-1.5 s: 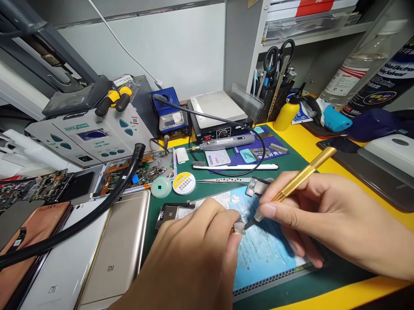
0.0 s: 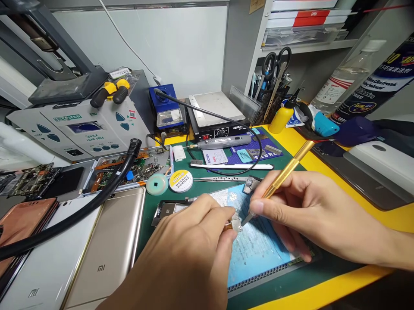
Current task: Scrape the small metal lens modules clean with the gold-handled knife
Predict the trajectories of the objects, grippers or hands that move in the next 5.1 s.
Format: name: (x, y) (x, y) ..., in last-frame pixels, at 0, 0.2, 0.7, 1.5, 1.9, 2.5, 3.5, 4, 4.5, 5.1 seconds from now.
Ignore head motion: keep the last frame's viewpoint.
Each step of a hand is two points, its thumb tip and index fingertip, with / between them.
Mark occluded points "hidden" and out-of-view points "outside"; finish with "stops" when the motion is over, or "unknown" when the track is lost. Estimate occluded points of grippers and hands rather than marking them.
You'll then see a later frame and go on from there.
gold-handled craft knife: (279, 181) (278, 180) (282, 182) (279, 181) (282, 182) (277, 183) (266, 181) (264, 181) (267, 182) (275, 186)
left hand: (222, 228)/(238, 217) (221, 229)/(234, 228) (220, 228)/(234, 229) (221, 226)/(236, 221) (224, 229)/(240, 221) (228, 228)/(245, 216) (229, 228)/(252, 225) (229, 230)/(249, 235) (231, 228)/(242, 238) (224, 235)/(238, 223)
right hand: (249, 216)/(256, 211) (247, 216)/(255, 211) (245, 218)/(254, 213) (249, 213)/(256, 211) (247, 218)/(252, 214) (247, 218)/(249, 212) (242, 217)/(248, 212) (242, 217)/(248, 214) (243, 217)/(248, 216) (246, 221)/(253, 223)

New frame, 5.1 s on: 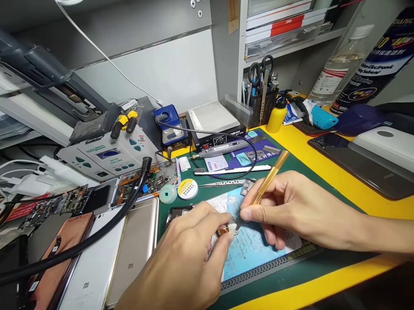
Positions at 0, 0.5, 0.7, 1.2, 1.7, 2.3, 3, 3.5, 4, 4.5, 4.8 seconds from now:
gold-handled craft knife: (264, 187) (256, 187) (254, 187) (258, 188) (250, 187) (250, 187) (254, 188) (250, 189) (247, 189) (252, 191) (255, 190)
left hand: (225, 233)/(237, 222) (225, 230)/(238, 237) (225, 230)/(237, 237) (223, 232)/(240, 225) (225, 230)/(238, 240) (226, 231)/(233, 245) (228, 234)/(236, 229) (227, 232)/(236, 242) (231, 230)/(238, 242) (228, 233)/(243, 233) (226, 236)/(239, 229)
right hand: (239, 219)/(247, 222) (235, 220)/(241, 218) (235, 222)/(241, 219) (237, 223)/(243, 222) (232, 223)/(239, 222) (233, 225)/(240, 222) stops

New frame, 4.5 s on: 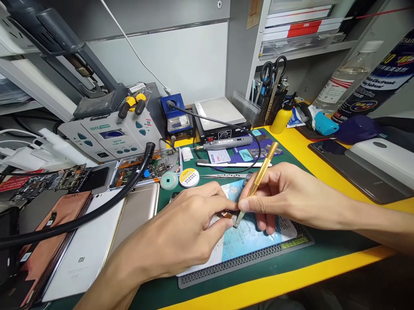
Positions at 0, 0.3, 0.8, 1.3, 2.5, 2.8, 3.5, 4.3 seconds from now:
gold-handled craft knife: (257, 181) (260, 180) (270, 180) (275, 176) (266, 176) (264, 177) (267, 177) (294, 155)
left hand: (229, 219)/(243, 220) (227, 221)/(240, 216) (224, 223)/(240, 220) (224, 221)/(237, 215) (227, 216)/(240, 217) (228, 218)/(237, 226) (224, 217)/(238, 219) (226, 218)/(234, 214)
right hand: (240, 212)/(246, 213) (239, 211)/(244, 211) (241, 219)/(248, 216) (245, 215)/(253, 209) (241, 212)/(247, 204) (239, 211)/(246, 205) (241, 209)/(249, 203) (248, 185)/(254, 189)

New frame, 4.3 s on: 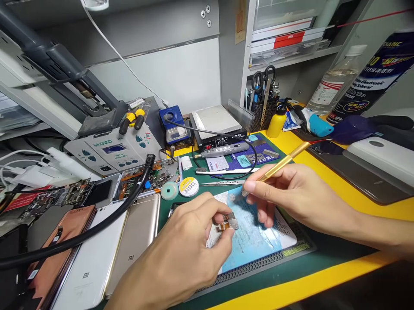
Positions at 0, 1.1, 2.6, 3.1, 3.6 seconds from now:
gold-handled craft knife: (285, 162) (298, 220) (298, 202) (311, 199) (320, 195)
small metal lens module with copper flex cable: (230, 224) (230, 214) (232, 222) (228, 216) (228, 216)
left hand: (224, 227)/(232, 223) (229, 216)/(234, 217) (228, 219)/(229, 227) (216, 213)/(227, 212) (227, 256)/(242, 243)
right hand: (243, 194)/(250, 197) (245, 217)/(236, 220) (248, 199)/(239, 201) (253, 194)/(244, 196) (259, 190)/(254, 194)

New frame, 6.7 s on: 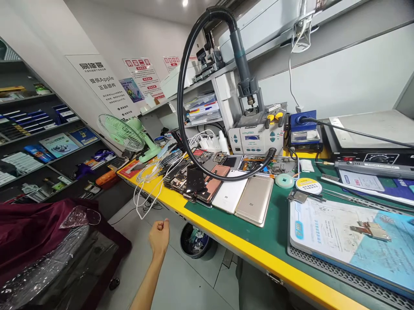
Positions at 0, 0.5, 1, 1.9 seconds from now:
left hand: (169, 215)/(165, 215) (205, 187)/(197, 182) (227, 193)/(226, 183) (334, 243)/(352, 223)

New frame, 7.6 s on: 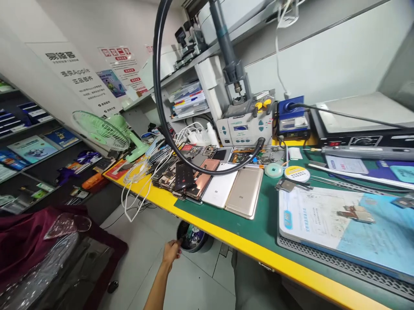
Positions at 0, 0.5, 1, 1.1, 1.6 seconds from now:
left hand: (181, 235)/(181, 237) (218, 227)/(215, 221) (324, 243)/(327, 251) (335, 236)/(341, 238) (370, 228)/(386, 217)

